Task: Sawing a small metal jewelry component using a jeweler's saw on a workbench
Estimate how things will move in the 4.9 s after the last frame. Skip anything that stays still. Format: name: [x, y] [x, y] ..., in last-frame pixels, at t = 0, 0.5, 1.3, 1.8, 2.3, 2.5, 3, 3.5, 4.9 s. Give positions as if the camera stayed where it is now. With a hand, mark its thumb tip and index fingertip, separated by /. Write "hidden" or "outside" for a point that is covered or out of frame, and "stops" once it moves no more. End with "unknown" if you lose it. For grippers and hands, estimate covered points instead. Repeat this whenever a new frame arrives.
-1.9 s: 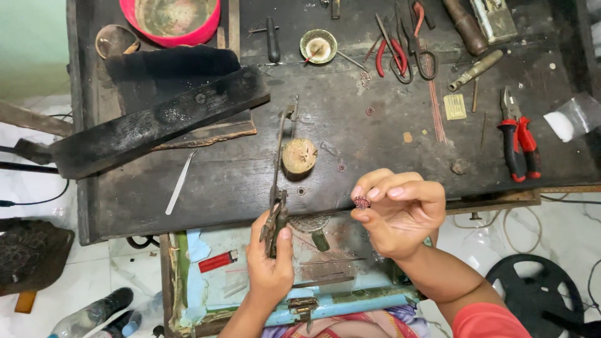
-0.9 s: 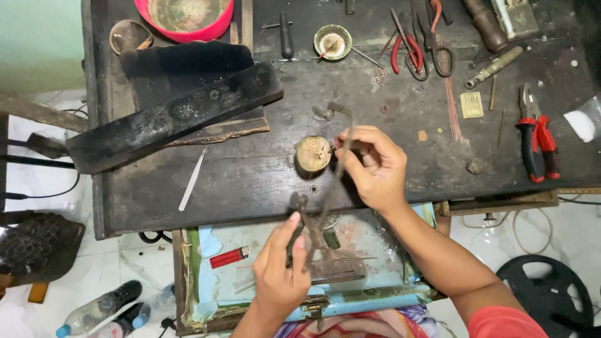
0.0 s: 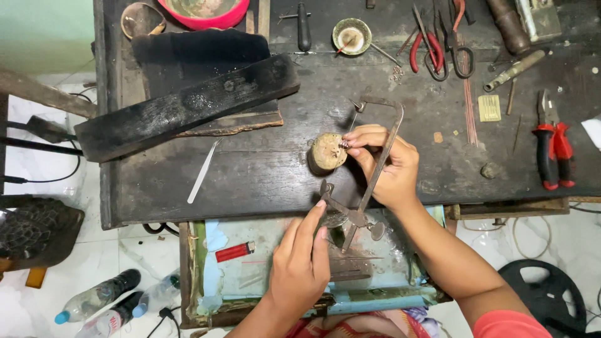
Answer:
jeweler's saw with dark handle: [359, 208] [359, 208] [365, 197] [362, 194] [358, 201] [354, 217] [362, 211] [359, 217] [362, 212]
left hand: [320, 231]/[320, 206] [321, 232]/[321, 204] [325, 225]/[326, 197] [326, 222]/[327, 195] [323, 228]/[324, 200] [318, 243]/[318, 217] [321, 237]/[323, 209] [317, 240]/[320, 214] [317, 233]/[320, 208]

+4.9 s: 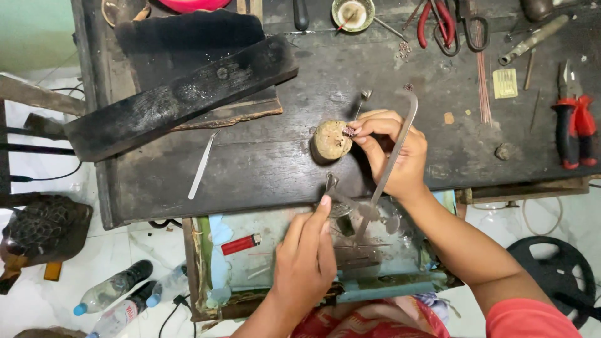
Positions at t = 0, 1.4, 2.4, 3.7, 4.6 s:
jeweler's saw with dark handle: [370, 203] [369, 201] [365, 217] [330, 213] [312, 192]
left hand: [324, 226]/[326, 200] [319, 222]/[326, 198] [315, 242]/[320, 220] [313, 243]/[309, 216] [308, 246]/[312, 226]

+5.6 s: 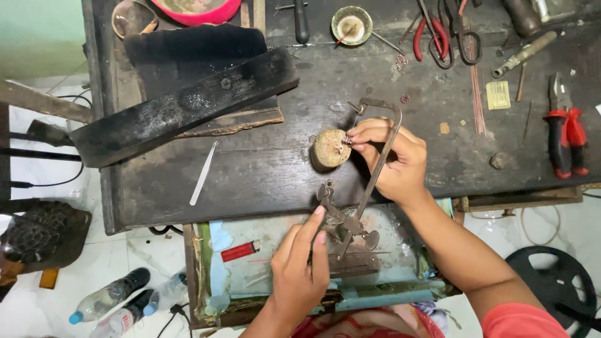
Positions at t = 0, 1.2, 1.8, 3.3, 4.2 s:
jeweler's saw with dark handle: [355, 217] [372, 196] [374, 195] [363, 228] [361, 227]
left hand: [320, 235]/[320, 211] [331, 228]/[329, 198] [331, 227]/[331, 197] [319, 254]/[321, 225] [317, 251]/[320, 222]

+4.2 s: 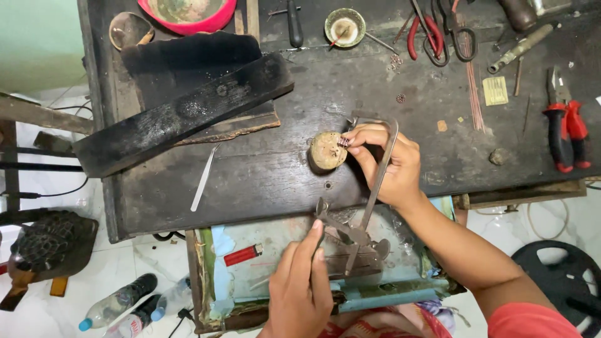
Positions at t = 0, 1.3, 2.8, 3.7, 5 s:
jeweler's saw with dark handle: [361, 228] [363, 217] [286, 192] [284, 201] [220, 198]
small copper jewelry component: [343, 142] [343, 145] [342, 143] [343, 143] [435, 208]
left hand: [317, 254]/[320, 225] [322, 243]/[322, 214] [306, 237]/[315, 214] [303, 246]/[310, 218] [234, 244]/[241, 222]
right hand: [349, 143]/[353, 144] [349, 144]/[353, 146] [350, 143]/[352, 146] [351, 142]/[352, 146] [432, 217]/[483, 211]

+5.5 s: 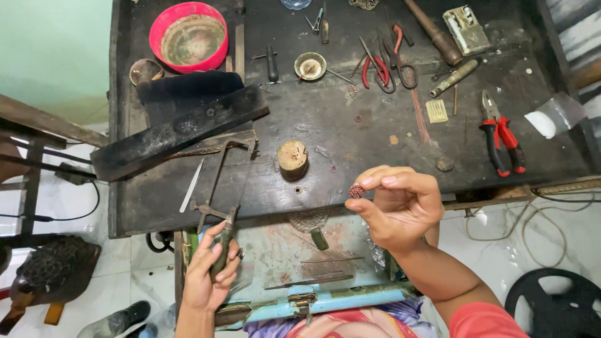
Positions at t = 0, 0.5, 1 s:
jeweler's saw with dark handle: [209, 204] [209, 202] [240, 267]
small copper jewelry component: [357, 192] [358, 184] [357, 178]
left hand: [219, 247]/[226, 225] [223, 249]/[226, 224] [212, 304]/[217, 298]
right hand: [353, 204]/[390, 186] [355, 196]/[393, 182] [359, 186]/[382, 175]

